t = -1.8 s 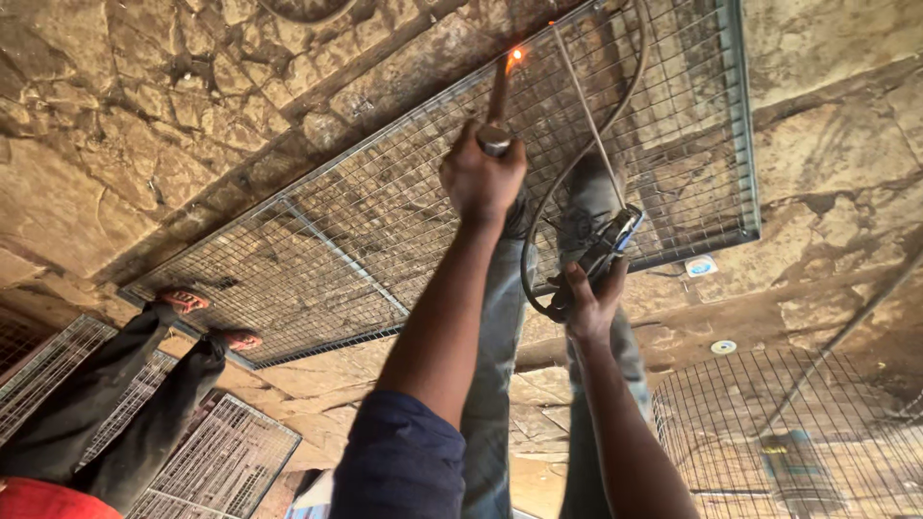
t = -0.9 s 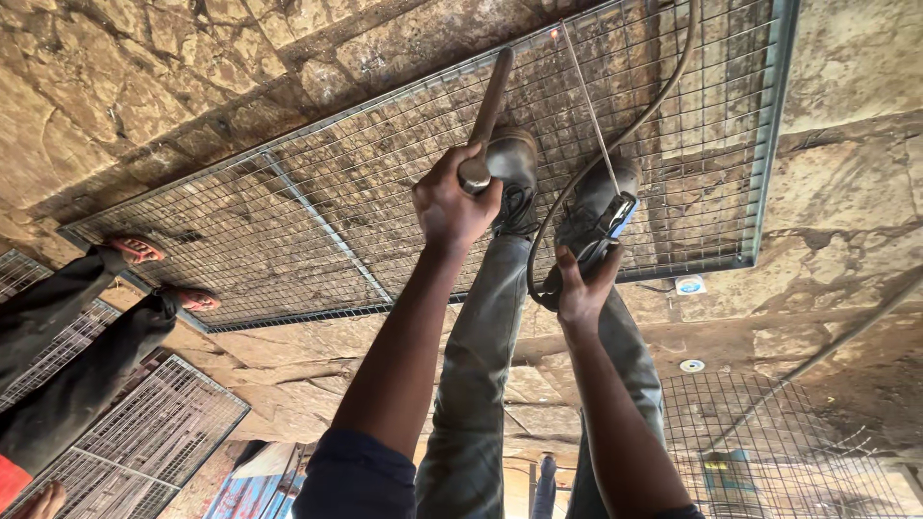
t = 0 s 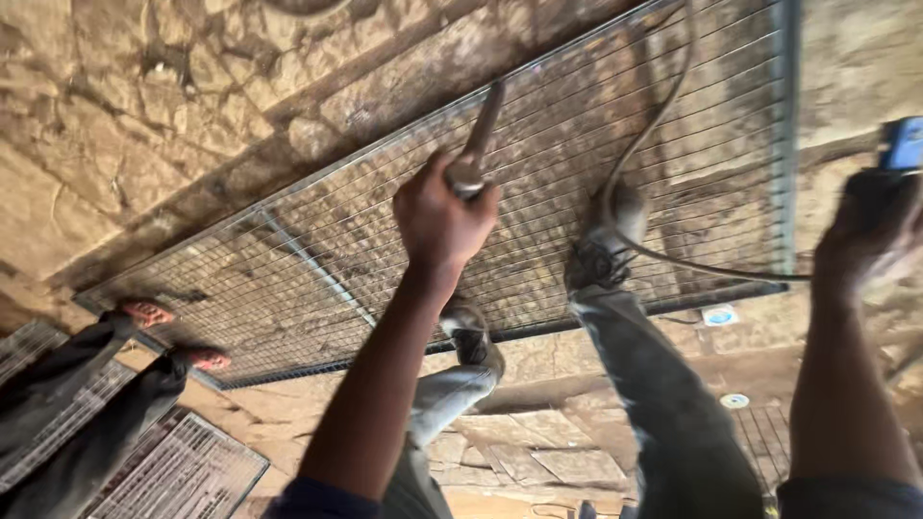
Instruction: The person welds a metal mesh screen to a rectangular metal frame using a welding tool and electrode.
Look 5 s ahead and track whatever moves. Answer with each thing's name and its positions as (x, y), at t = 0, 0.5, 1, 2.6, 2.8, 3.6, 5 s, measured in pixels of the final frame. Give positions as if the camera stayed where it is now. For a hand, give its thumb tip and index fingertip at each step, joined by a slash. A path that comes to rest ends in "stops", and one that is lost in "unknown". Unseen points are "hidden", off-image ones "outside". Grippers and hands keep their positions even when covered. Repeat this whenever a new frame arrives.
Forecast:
metal hammer: (472, 156) (435, 265) (589, 148) (364, 269) (388, 255) (409, 235) (416, 250)
black and blue welding electrode holder with rod: (887, 185) (841, 226) (841, 226) (841, 226) (812, 251) (674, 288) (604, 279)
left hand: (486, 187)/(465, 165) (390, 273)/(402, 272) (484, 296)/(472, 252) (367, 286)/(354, 276) (394, 272)/(377, 261) (415, 263)/(397, 241) (423, 262)/(400, 250)
right hand: (823, 178)/(891, 155) (509, 260)/(500, 228) (594, 185)/(611, 166) unknown

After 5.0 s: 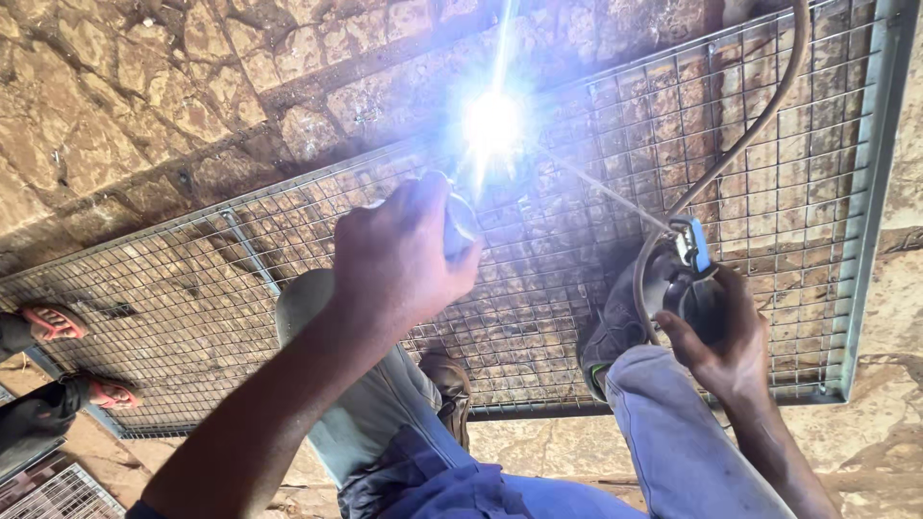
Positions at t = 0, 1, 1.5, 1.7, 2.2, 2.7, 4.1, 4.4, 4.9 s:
metal hammer: (461, 209) (469, 199) (476, 191) (477, 187) (405, 187) (362, 208) (390, 232) (376, 222) (378, 221)
black and blue welding electrode holder with rod: (695, 281) (664, 277) (694, 285) (709, 286) (660, 289) (595, 296) (560, 279) (532, 277) (521, 285)
left hand: (468, 229)/(441, 205) (481, 229)/(453, 197) (487, 221)/(458, 181) (487, 221)/(456, 179) (408, 208)/(381, 181) (370, 228)/(342, 220) (407, 258)/(375, 227) (391, 252)/(361, 229) (392, 244)/(362, 218)
right hand: (662, 313)/(702, 268) (654, 318)/(704, 258) (675, 314)/(728, 263) (682, 315)/(744, 271) (653, 321)/(690, 272) (629, 326)/(664, 266) (604, 314)/(622, 278) (595, 310)/(618, 252) (587, 319)/(604, 265)

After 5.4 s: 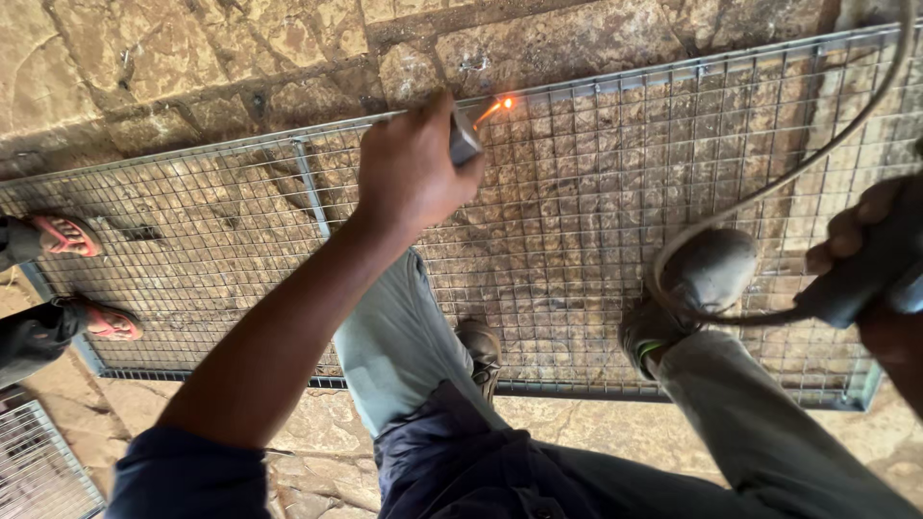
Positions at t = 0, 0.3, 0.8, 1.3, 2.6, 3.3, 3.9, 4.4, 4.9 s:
metal hammer: (467, 134) (439, 138) (412, 160) (419, 155) (428, 158) (433, 147) (397, 131) (347, 154) (364, 183)
black and blue welding electrode holder with rod: (873, 267) (862, 330) (633, 309) (570, 295) (576, 271) (571, 272) (570, 272) (562, 273) (535, 304)
left hand: (475, 154)/(450, 116) (437, 144)/(422, 128) (415, 176)/(389, 136) (428, 169)/(392, 135) (430, 168)/(415, 134) (436, 157)/(411, 133) (404, 137)/(381, 106) (339, 152)/(321, 139) (375, 193)/(346, 180)
right hand: (914, 239)/(885, 215) (876, 311)/(842, 285) (604, 319)/(628, 296) (541, 314)/(569, 293) (546, 291)/(571, 275) (535, 292)/(563, 272) (541, 287)/(569, 274) (533, 291)/(562, 271) (504, 320)/(536, 301)

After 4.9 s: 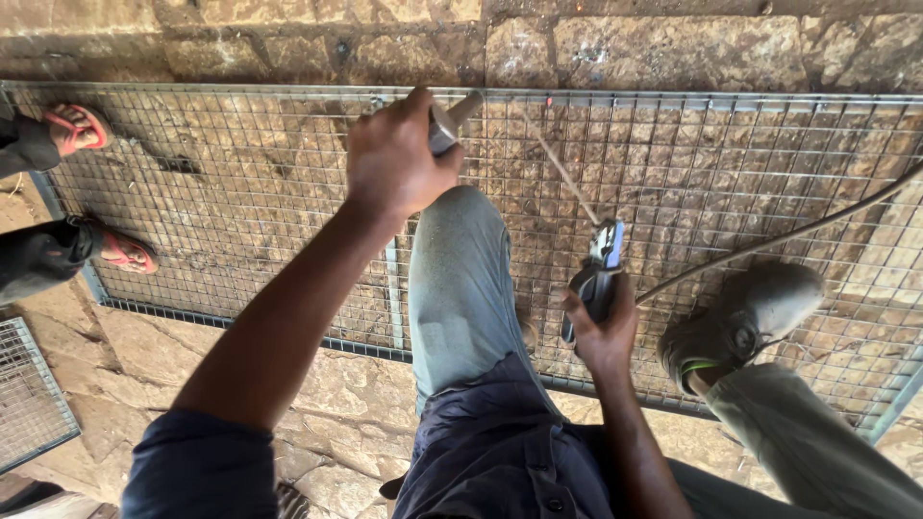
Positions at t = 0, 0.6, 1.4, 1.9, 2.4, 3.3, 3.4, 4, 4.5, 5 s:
metal hammer: (448, 125) (460, 126) (458, 121) (458, 126) (457, 111) (461, 105) (461, 102) (457, 111) (459, 99) (456, 95)
black and blue welding electrode holder with rod: (596, 277) (575, 259) (567, 256) (564, 245) (537, 249) (588, 252) (573, 248) (586, 249) stops
left hand: (458, 139)/(431, 118) (462, 150)/(440, 126) (466, 147)/(439, 124) (463, 148)/(438, 127) (463, 123)/(439, 88) (464, 120)/(440, 92) (464, 119)/(440, 97) (451, 108)/(435, 82) (465, 113)/(440, 94) (459, 109)/(442, 87)
right hand: (564, 289)/(593, 274) (544, 280)/(575, 265) (537, 281)/(565, 260) (530, 269)/(558, 253) (517, 280)/(556, 246) (566, 267)/(587, 245) (545, 274)/(578, 243) (562, 267)/(577, 252) (544, 268)/(570, 241) (559, 258)/(572, 240)

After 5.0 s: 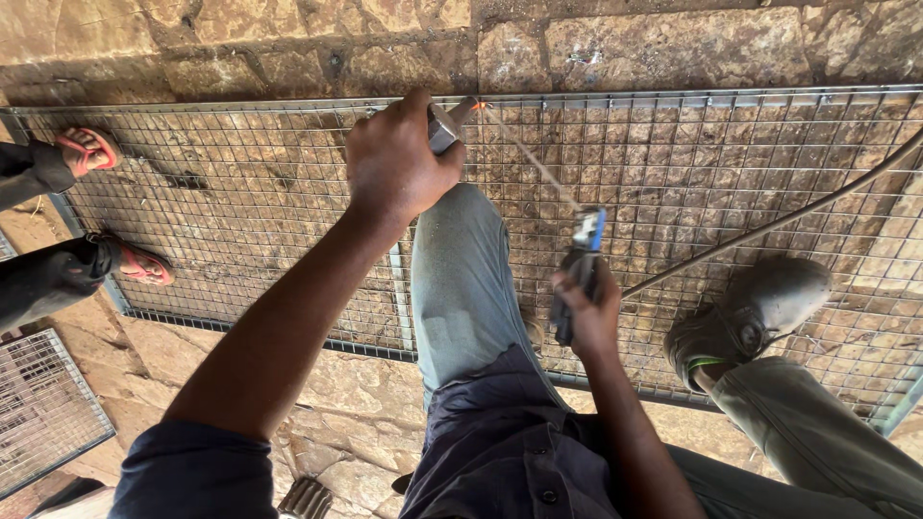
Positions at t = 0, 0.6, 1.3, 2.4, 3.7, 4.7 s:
metal hammer: (447, 125) (448, 127) (449, 129) (455, 121) (386, 100) (367, 113)
black and blue welding electrode holder with rod: (580, 265) (574, 261) (554, 261) (573, 259) (590, 267) (550, 254)
left hand: (451, 138)/(433, 118) (441, 131)/(432, 111) (446, 135)/(433, 123) (457, 133)/(437, 105) (410, 96)/(368, 84) (374, 106)/(340, 95)
right hand: (557, 276)/(571, 257) (542, 278)/(556, 261) (533, 290)/(567, 248) (540, 284)/(590, 246) (558, 283)/(588, 256) (526, 282)/(558, 241)

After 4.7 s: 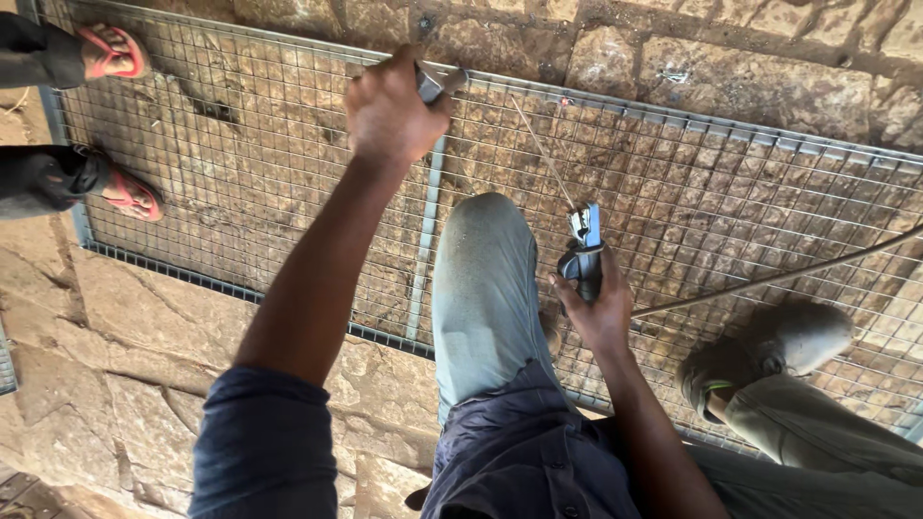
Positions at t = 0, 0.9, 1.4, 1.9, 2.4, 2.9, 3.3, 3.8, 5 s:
metal hammer: (436, 87) (437, 81) (442, 78) (441, 71) (441, 63) (447, 49) (442, 34) (441, 50) (438, 148)
black and blue welding electrode holder with rod: (584, 252) (577, 234) (588, 239) (560, 221) (571, 208) (763, 91) (719, 39) (657, 150) (609, 149)
left hand: (445, 81)/(413, 63) (440, 80)/(414, 61) (449, 82)/(420, 42) (452, 75)/(420, 55) (446, 71)/(412, 27) (448, 57)/(424, 40) (446, 41)/(420, 30) (449, 59)/(419, 40) (443, 169)/(418, 142)
right hand: (556, 277)/(594, 240) (552, 252)/(574, 231) (565, 240)/(576, 233) (538, 250)/(580, 208) (539, 233)/(570, 204) (711, 105)/(749, 80) (820, 28)/outside (690, 128)/(661, 121) (606, 111)/(604, 119)

